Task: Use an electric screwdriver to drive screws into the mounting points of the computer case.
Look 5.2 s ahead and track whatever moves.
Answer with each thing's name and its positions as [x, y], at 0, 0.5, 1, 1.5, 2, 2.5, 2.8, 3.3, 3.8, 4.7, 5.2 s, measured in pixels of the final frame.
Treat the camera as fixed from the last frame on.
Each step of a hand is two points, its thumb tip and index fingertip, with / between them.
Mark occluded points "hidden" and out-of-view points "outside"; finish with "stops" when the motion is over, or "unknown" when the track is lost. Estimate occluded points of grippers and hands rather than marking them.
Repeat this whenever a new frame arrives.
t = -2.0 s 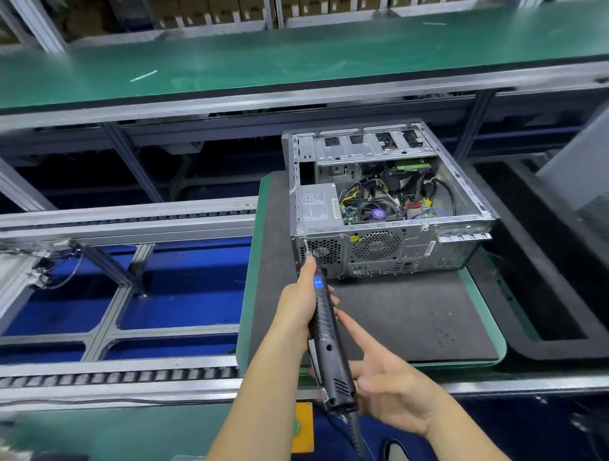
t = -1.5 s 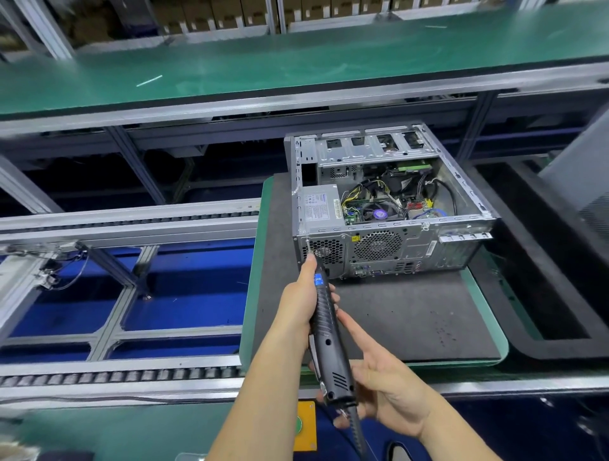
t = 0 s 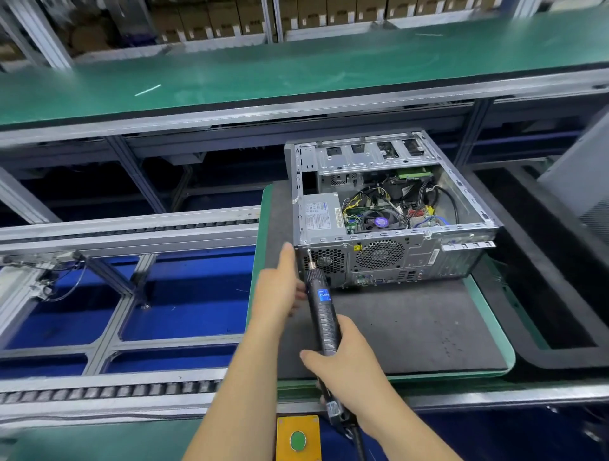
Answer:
black electric screwdriver: [328, 340] [316, 338] [323, 340] [326, 339] [414, 372] [509, 326] [508, 319] [507, 316] [517, 316] stops
open grey computer case: [386, 207] [386, 207] [386, 207] [386, 207] [386, 207] [385, 207] [376, 208] [383, 216] [371, 216] [358, 226] [363, 222]
left hand: [287, 245]/[303, 282] [316, 214]/[311, 227] [316, 216]/[312, 225] [316, 217]/[311, 224] [314, 214]/[287, 219] [469, 199]/[449, 215] [486, 211]/[453, 199] [439, 286]/[431, 250] [456, 240]/[426, 226] [384, 193]/[362, 199] [471, 202]/[454, 189]
right hand: [301, 353]/[315, 327] [287, 339]/[306, 339] [300, 340]/[316, 342] [303, 333]/[316, 335] [394, 354]/[401, 360] [490, 317]/[506, 330] [482, 314]/[508, 321] [487, 312]/[506, 323] [497, 257]/[498, 261] [444, 222]/[458, 221] [538, 240]/[521, 241]

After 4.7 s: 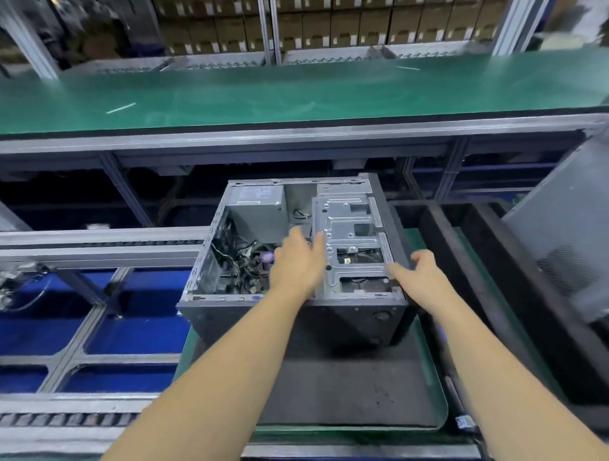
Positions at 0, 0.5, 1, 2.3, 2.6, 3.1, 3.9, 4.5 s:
open grey computer case: [300, 261] [299, 259] [288, 256] stops
left hand: [320, 233]/[304, 235] [409, 246]/[397, 230] [429, 260]/[420, 261] [427, 259]/[419, 266] [425, 256]/[418, 265] [483, 277]/[488, 284] [439, 284]/[466, 282] [428, 286]/[459, 286]
right hand: [384, 264]/[403, 262] [483, 286]/[469, 285] [452, 343]/[440, 338] [447, 324]/[437, 326] [440, 330]/[443, 332] [469, 304]/[469, 300] [475, 280]/[471, 278] [448, 311]/[451, 310]

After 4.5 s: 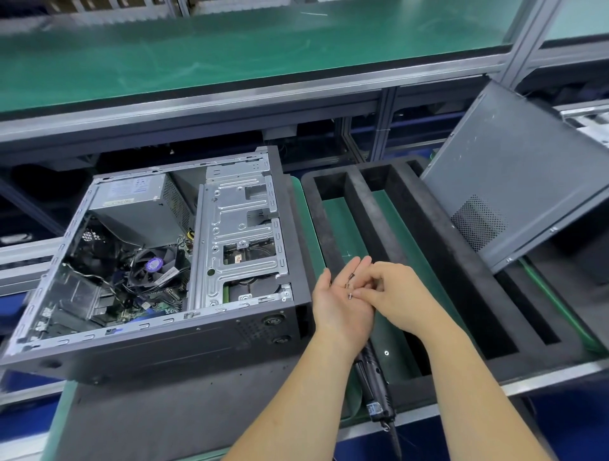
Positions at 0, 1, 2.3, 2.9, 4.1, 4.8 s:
handful of small screws: [350, 291] [358, 302] hidden hidden [358, 321] [351, 320]
left hand: [332, 270]/[364, 264] [365, 288]/[370, 277] [347, 309]/[355, 298] [355, 321]/[366, 311] [362, 308]/[372, 306] [357, 307]/[366, 304]
right hand: [353, 295]/[353, 295] [382, 276]/[375, 275] [367, 294]/[359, 297] [361, 289]/[358, 292] [373, 291]/[368, 292] [366, 288]/[360, 291]

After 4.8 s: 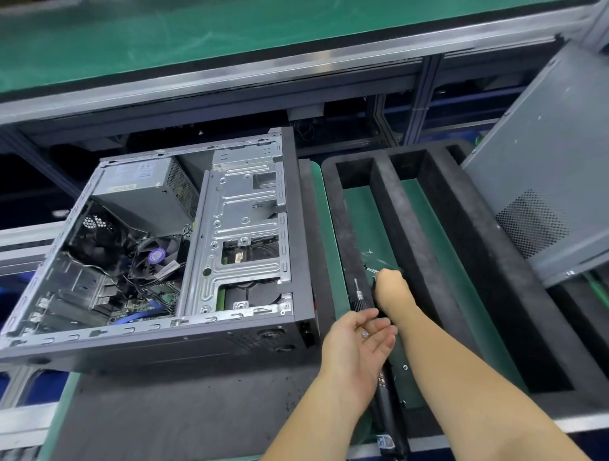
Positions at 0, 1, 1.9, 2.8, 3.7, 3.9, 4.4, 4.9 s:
black electric screwdriver: [382, 376] [382, 376] [382, 376] hidden [301, 248] [258, 232] [276, 256] [310, 265]
handful of small screws: [364, 335] [382, 312] [379, 299] hidden hidden hidden hidden hidden
left hand: [373, 321]/[383, 318] [377, 298]/[398, 295] [372, 286]/[394, 280] [170, 202]/[178, 229] [182, 242]/[180, 245] [221, 221]/[229, 216] [281, 210]/[272, 238] [263, 202]/[249, 233]
right hand: [386, 291]/[380, 293] [400, 291]/[396, 289] [434, 259]/[417, 275] [302, 223]/[300, 228] [278, 223]/[300, 219] [247, 228]/[261, 204] [265, 250]/[276, 237] [268, 236]/[298, 232]

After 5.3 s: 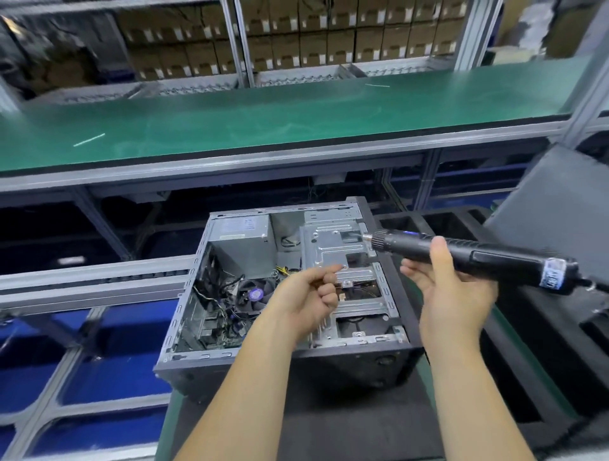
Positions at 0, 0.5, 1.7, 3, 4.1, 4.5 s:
black electric screwdriver: [466, 258] [424, 267] [420, 254] [367, 213] [339, 213] [327, 214]
left hand: [335, 278]/[345, 274] [310, 280]/[316, 274] [315, 275]/[323, 278] [303, 286]/[305, 299] [303, 286]/[308, 298] [291, 296]/[290, 292]
right hand: [438, 240]/[445, 244] [401, 259]/[399, 261] [394, 249]/[389, 252] [343, 213]/[354, 211] [327, 195]/[328, 209] [310, 203]/[317, 218]

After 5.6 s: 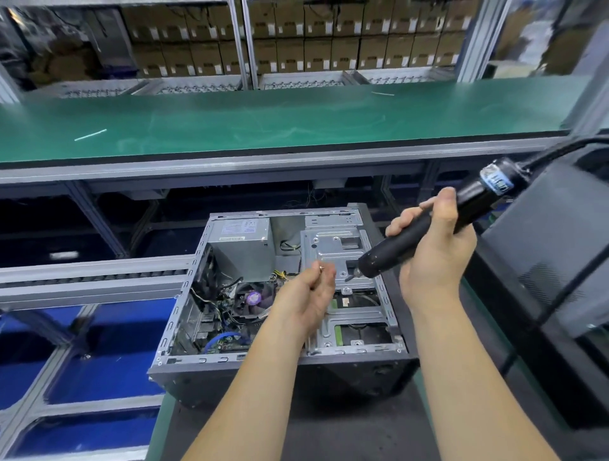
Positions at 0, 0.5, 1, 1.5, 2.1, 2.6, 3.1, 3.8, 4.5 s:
black electric screwdriver: [438, 221] [451, 217] [448, 218] [454, 216] [413, 228] [376, 224] [360, 221] [458, 232] [456, 234]
left hand: [322, 267]/[328, 267] [345, 275]/[350, 276] [344, 278]/[351, 274] [342, 274]/[351, 271] [297, 274]/[294, 303] [302, 276]/[299, 304] [303, 277]/[298, 306] [311, 266]/[322, 270] [336, 280]/[337, 276]
right hand: [439, 189]/[423, 209] [455, 186]/[435, 205] [455, 188]/[433, 208] [458, 189]/[436, 206] [402, 204]/[393, 225] [353, 213]/[354, 229] [336, 214]/[341, 226] [480, 198]/[449, 219] [476, 199]/[445, 218]

